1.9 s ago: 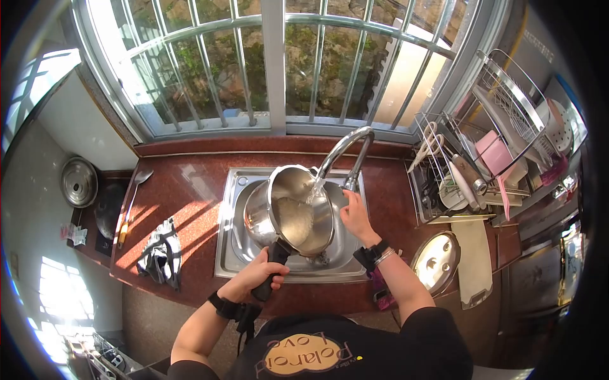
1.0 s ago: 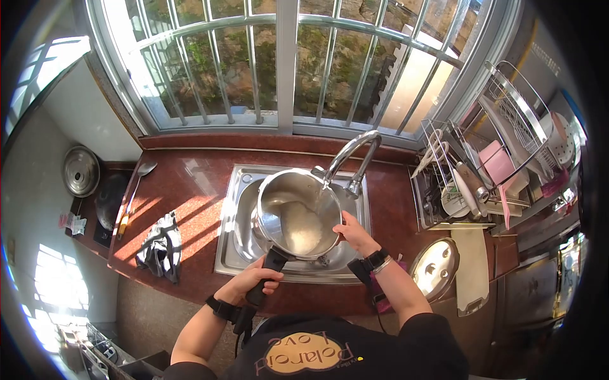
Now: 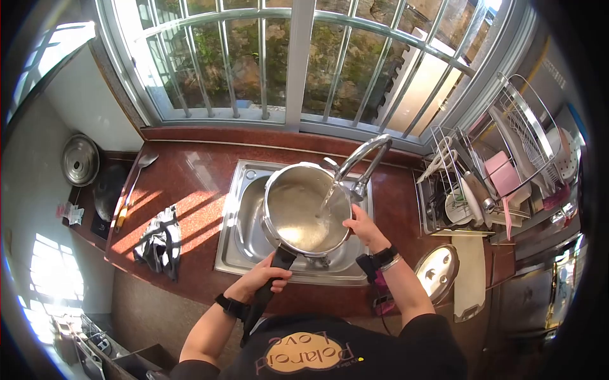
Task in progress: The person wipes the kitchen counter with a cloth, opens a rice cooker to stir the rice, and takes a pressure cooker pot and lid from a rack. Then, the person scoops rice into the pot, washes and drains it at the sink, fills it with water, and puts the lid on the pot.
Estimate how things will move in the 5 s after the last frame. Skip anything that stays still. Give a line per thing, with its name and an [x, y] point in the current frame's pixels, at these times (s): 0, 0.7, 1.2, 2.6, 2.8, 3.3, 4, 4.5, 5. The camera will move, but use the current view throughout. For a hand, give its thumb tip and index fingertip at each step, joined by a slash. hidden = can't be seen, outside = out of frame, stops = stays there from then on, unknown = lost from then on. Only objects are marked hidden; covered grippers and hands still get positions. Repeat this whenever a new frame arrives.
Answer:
steel pressure cooker pot with black handle: [306, 210] [303, 215] [301, 217] [312, 233] [312, 234] [311, 234] [310, 233] stops
chrome faucet lever: [332, 162] [344, 179] [352, 190] [353, 183] stops
left hand: [289, 275]/[289, 254] [285, 277]/[286, 264] [285, 277]/[281, 264] [289, 291]/[291, 270] [289, 291]/[291, 271] [288, 293]/[290, 274] [286, 291]/[286, 275] stops
right hand: [342, 222]/[340, 210] [339, 226]/[337, 217] [352, 199]/[347, 192] [310, 248]/[299, 241] [295, 249]/[290, 241] [308, 238]/[301, 232] [291, 230]/[279, 218] [303, 223]/[299, 219] [307, 243]/[299, 240]

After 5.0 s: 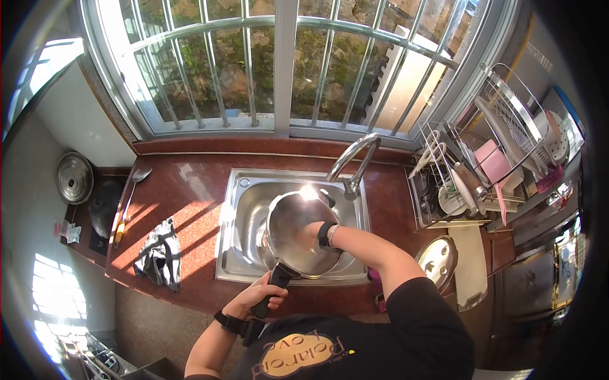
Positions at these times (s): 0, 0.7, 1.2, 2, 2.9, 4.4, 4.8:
steel pressure cooker pot with black handle: [303, 234] [298, 230] [275, 212] [262, 210] stops
left hand: [285, 293]/[285, 276] [284, 286]/[279, 273] [263, 278]/[255, 252] [248, 275]/[239, 250] [244, 278]/[230, 252] [246, 282]/[232, 260] [248, 281]/[233, 262]
right hand: [304, 246]/[297, 244] [333, 242]/[332, 232] [306, 238]/[299, 223] [292, 241]/[289, 235] [284, 242]/[280, 234] [280, 241]/[279, 225] [281, 240]/[281, 225]

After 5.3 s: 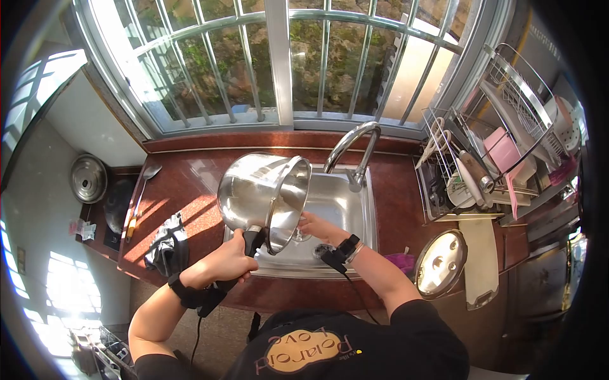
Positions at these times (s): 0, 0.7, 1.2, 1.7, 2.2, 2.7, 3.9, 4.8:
steel pressure cooker pot with black handle: [265, 200] [292, 203] [290, 203] [290, 203] [290, 199] [288, 194] [298, 216] [298, 216]
left hand: [257, 264]/[246, 247] [281, 259]/[280, 242] [285, 259]/[280, 244] [286, 259]/[279, 245] [287, 260]/[282, 242] [280, 262]/[277, 244] [303, 266]/[296, 260] [303, 266]/[298, 263]
right hand: [298, 230]/[291, 214] [344, 191]/[336, 182] [349, 200]/[350, 182] [323, 228]/[318, 218] [324, 223]/[324, 214] [325, 212]/[323, 204] [330, 222]/[326, 211] [330, 222]/[330, 212]

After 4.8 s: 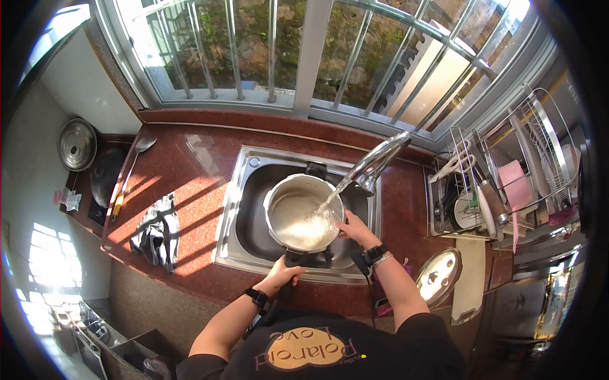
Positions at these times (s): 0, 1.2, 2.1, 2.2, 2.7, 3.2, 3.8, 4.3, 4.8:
right hand: [336, 225]/[337, 213] [338, 230]/[341, 211] [337, 229]/[342, 210] [337, 229]/[341, 210] [336, 229]/[342, 210] [337, 229]/[342, 211] [337, 229]/[341, 210] [336, 229]/[341, 210] [345, 219]/[348, 203]

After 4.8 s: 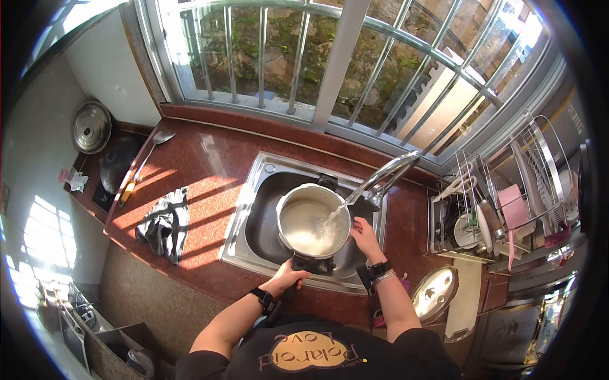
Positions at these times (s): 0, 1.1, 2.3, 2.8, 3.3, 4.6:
steel pressure cooker pot with black handle: [314, 221] [313, 221] [314, 222] [313, 221] [314, 221] [274, 233]
left hand: [310, 273]/[303, 267] [310, 273]/[303, 265] [311, 273]/[303, 266] [310, 273]/[304, 267] [309, 274]/[303, 266] [281, 334]/[272, 308]
right hand: [351, 230]/[356, 216] [361, 213]/[364, 204] [360, 208]/[369, 190] [352, 224]/[365, 210] [336, 242]/[332, 239] [306, 262]/[300, 260]

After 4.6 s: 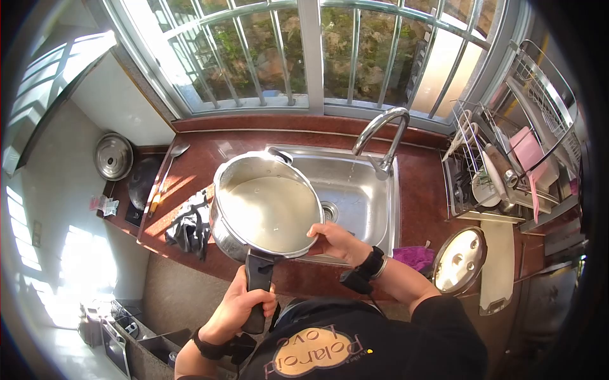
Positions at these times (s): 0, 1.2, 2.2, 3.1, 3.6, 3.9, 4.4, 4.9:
steel pressure cooker pot with black handle: [266, 205] [239, 236] [200, 240] [209, 239] [207, 241] [206, 241] [201, 243] [191, 258]
steel pressure cooker lid with black handle: [460, 261] [460, 261] [460, 261] [460, 261] [460, 265] [461, 267] [387, 254] [196, 221]
left hand: [271, 296]/[264, 272] [256, 320]/[251, 297] [217, 306]/[216, 292] [216, 302]/[220, 282] [216, 302]/[220, 283] [217, 302]/[220, 283] [217, 303]/[218, 292] [215, 305]/[214, 294]
right hand: [308, 233]/[303, 232] [282, 242]/[280, 238] [246, 243]/[251, 237] [423, 296]/[424, 298] [412, 271]/[413, 272] [432, 290]/[433, 282] [354, 344]/[360, 332] [247, 297]/[247, 277]

